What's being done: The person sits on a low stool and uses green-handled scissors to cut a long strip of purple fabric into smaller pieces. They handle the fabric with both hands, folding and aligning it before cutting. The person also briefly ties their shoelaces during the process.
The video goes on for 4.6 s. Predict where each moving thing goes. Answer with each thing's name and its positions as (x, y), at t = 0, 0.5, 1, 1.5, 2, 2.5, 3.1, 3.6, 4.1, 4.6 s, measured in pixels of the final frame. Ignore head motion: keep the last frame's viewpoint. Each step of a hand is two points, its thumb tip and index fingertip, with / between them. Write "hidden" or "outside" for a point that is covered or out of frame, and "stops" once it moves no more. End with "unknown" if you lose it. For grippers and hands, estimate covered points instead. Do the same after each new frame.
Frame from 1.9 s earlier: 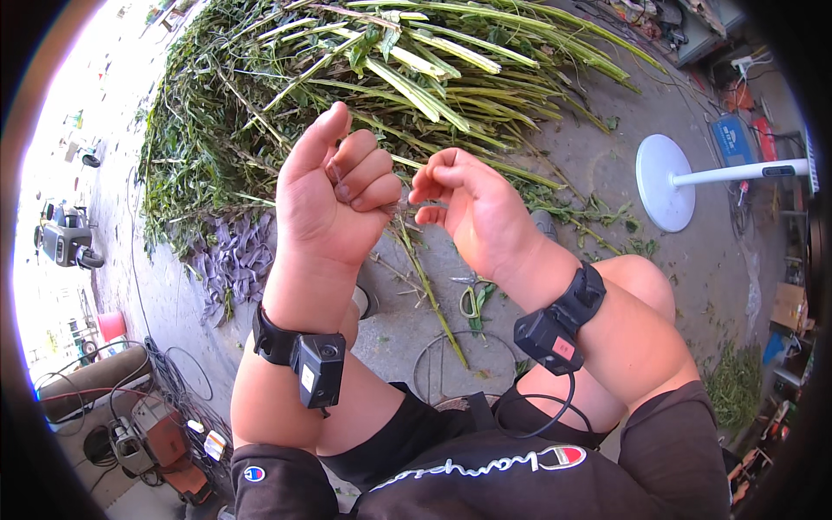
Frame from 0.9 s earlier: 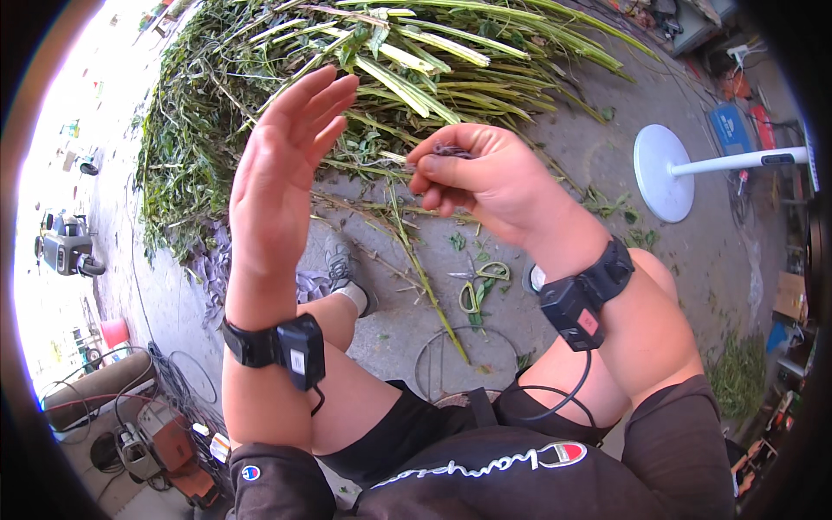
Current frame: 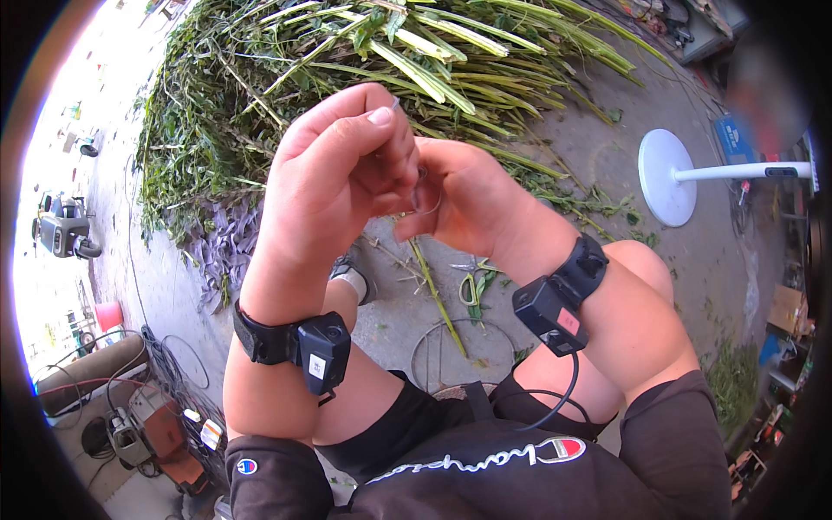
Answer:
small wisp of purple thread: (422, 188) (463, 91) (404, 128) (403, 157) (462, 164) hidden hidden hidden hidden hidden
left hand: (382, 108)/(380, 155) (396, 128)/(406, 164) (367, 104)/(448, 108) (382, 120)/(389, 95) (457, 126)/(476, 84) (504, 145)/(497, 70) (279, 80)/(385, 43) (293, 94)/(410, 58) (444, 162)/(461, 142) (214, 362)/(215, 363)
right hand: (405, 148)/(390, 165) (496, 84)/(486, 101) (445, 124)/(435, 143) (455, 142)/(425, 117) (474, 93)/(424, 92) (512, 65)/(467, 54) (360, 202)/(376, 76) (378, 240)/(358, 117) (427, 91)/(443, 7) (425, 179)/(424, 156)

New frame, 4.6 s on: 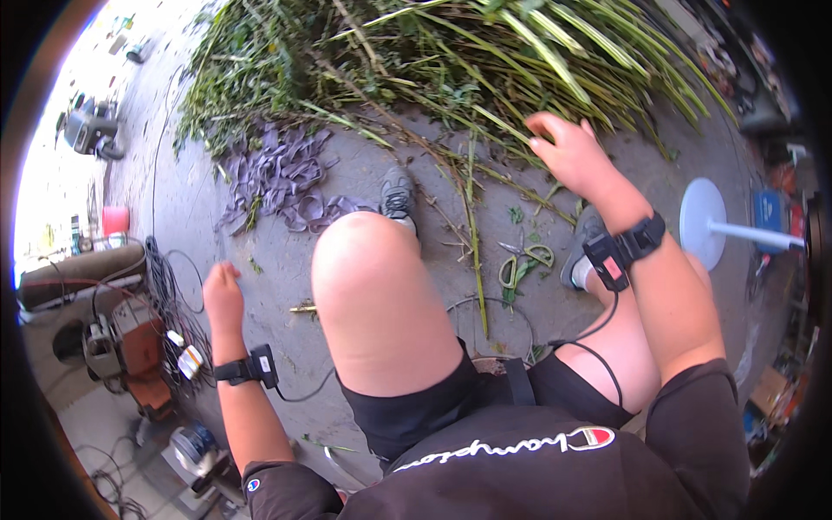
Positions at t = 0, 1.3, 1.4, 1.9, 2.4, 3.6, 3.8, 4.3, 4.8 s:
long purple fabric strip: (341, 208) (107, 292) (211, 87) (575, 133) (563, 206) (598, 141) (596, 135) (537, 109) (564, 45)
left hand: (232, 276)/(233, 278) (52, 312)/(51, 236) (171, 84)/outside unknown
right hand: (532, 145)/(533, 126) (469, 190)/(446, 165) (490, 189)/(432, 108) (659, 98)/(638, 102) (724, 100)/(709, 85) (636, 122)/(609, 96) (617, 118)/(594, 95) (652, 129)/(634, 110) (740, 129)/(737, 120)

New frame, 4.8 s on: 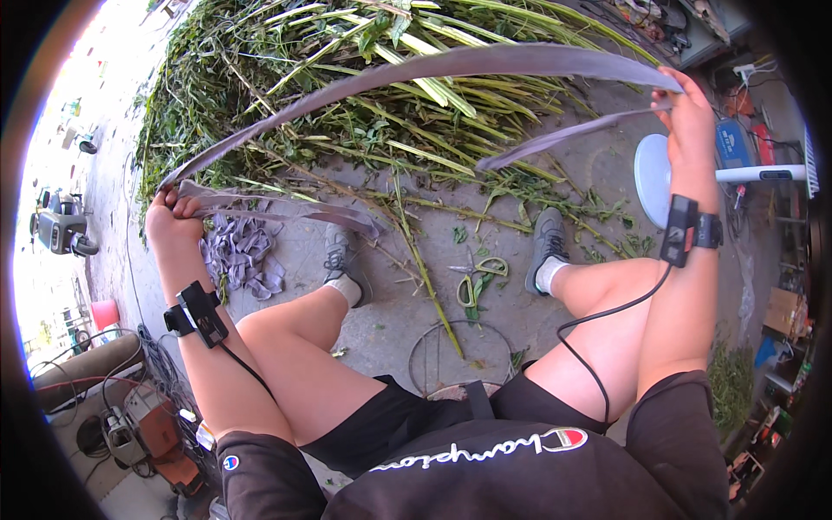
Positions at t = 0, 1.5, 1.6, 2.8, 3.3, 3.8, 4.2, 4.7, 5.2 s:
long purple fabric strip: (422, 68) (457, 168) (445, 166) (467, 141) (478, 181) (430, 171) (442, 180) (458, 144) (469, 136)
left hand: (161, 190)/(167, 188) (479, 225)/(475, 208) (459, 186)/(469, 180) (457, 211)/(519, 185) (456, 177)/(467, 165) (419, 150)/(433, 161) (438, 159)/(446, 163) (440, 165)/(440, 166) (445, 164)/(434, 140)
right hand: (661, 76)/(655, 67) (463, 155)/(456, 163) (459, 168)/(448, 171) (511, 100)/(481, 107) (480, 113)/(460, 120) (474, 178)/(435, 176) (451, 189)/(448, 174) (504, 107)/(497, 102) (508, 102)/(500, 95)

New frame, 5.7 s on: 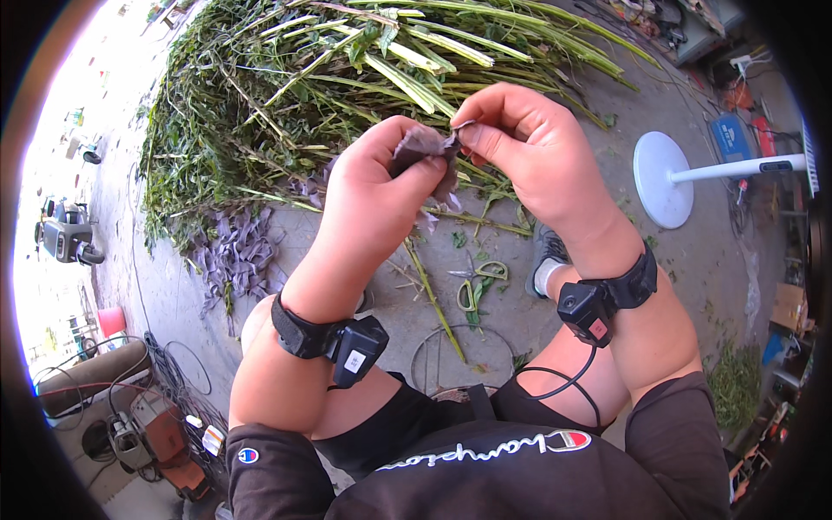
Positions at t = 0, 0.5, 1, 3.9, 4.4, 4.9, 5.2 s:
long purple fabric strip: (429, 147) (434, 137) (451, 150) (196, 205) (289, 239) (445, 452) (440, 433)
left hand: (443, 159)/(442, 147) (424, 145)/(429, 138) (416, 139)/(437, 140) unknown
right hand: (466, 132)/(458, 124) (481, 116)/(465, 114) (479, 113)/(476, 117) (466, 127)/(454, 119) (609, 78)/(607, 82) (669, 111)/(662, 108) (667, 130)/(661, 134)

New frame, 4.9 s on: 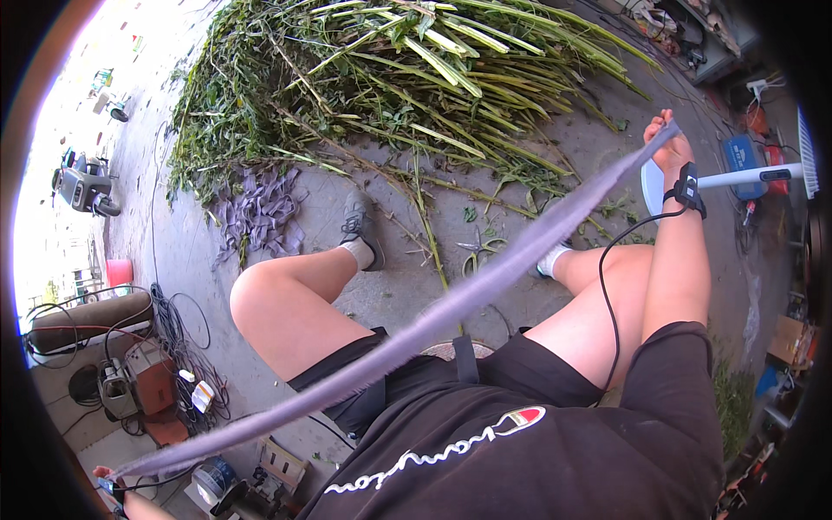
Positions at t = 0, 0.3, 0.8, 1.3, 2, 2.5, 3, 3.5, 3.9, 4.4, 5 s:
long purple fabric strip: (435, 318) (433, 320) (503, 386) (420, 236) (540, 435) (463, 298) (497, 170) (482, 149) (470, 135) (399, 125) (400, 121)
right hand: (666, 109)/(660, 107) (664, 126)/(659, 130) (690, 180)/(681, 180) (688, 171)/(685, 176) (755, 284)/(752, 283) (758, 231)/(755, 225) (642, 138)/(636, 127) (503, 145)/(504, 140) (488, 135)/(481, 128) (494, 259)/(497, 254) (481, 253)/(491, 253)

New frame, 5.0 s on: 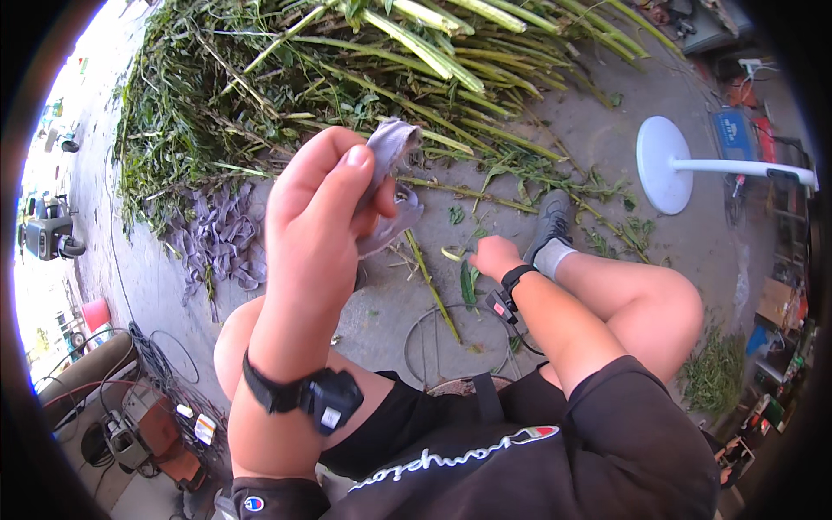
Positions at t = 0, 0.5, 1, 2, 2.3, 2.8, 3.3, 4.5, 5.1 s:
green-handled scissors: (463, 256) (578, 118) (528, 57) (667, 164) (602, 190) (569, 197) (562, 238) (537, 224) (586, 232)
long purple fabric strip: (387, 162) (346, 130) (375, 110) (413, 111) (428, 117) (437, 133) (389, 111) (489, 170) (479, 171)
left hand: (359, 150)/(376, 168) (318, 107)/(334, 121) (351, 99)/(366, 110) (372, 99)/(398, 114) (372, 116)/(404, 128) (380, 127)/(421, 144) (342, 96)/(379, 115) (460, 181)/(459, 204) (462, 164)/(454, 129)
right hand: (475, 260)/(486, 256) (533, 160)/(527, 157) (529, 97)/(501, 68) (662, 245)/(505, 170) (653, 243)/(486, 223) (614, 278)/(458, 196) (625, 264)/(465, 262) (594, 257)/(472, 260) (676, 314)/(465, 215)

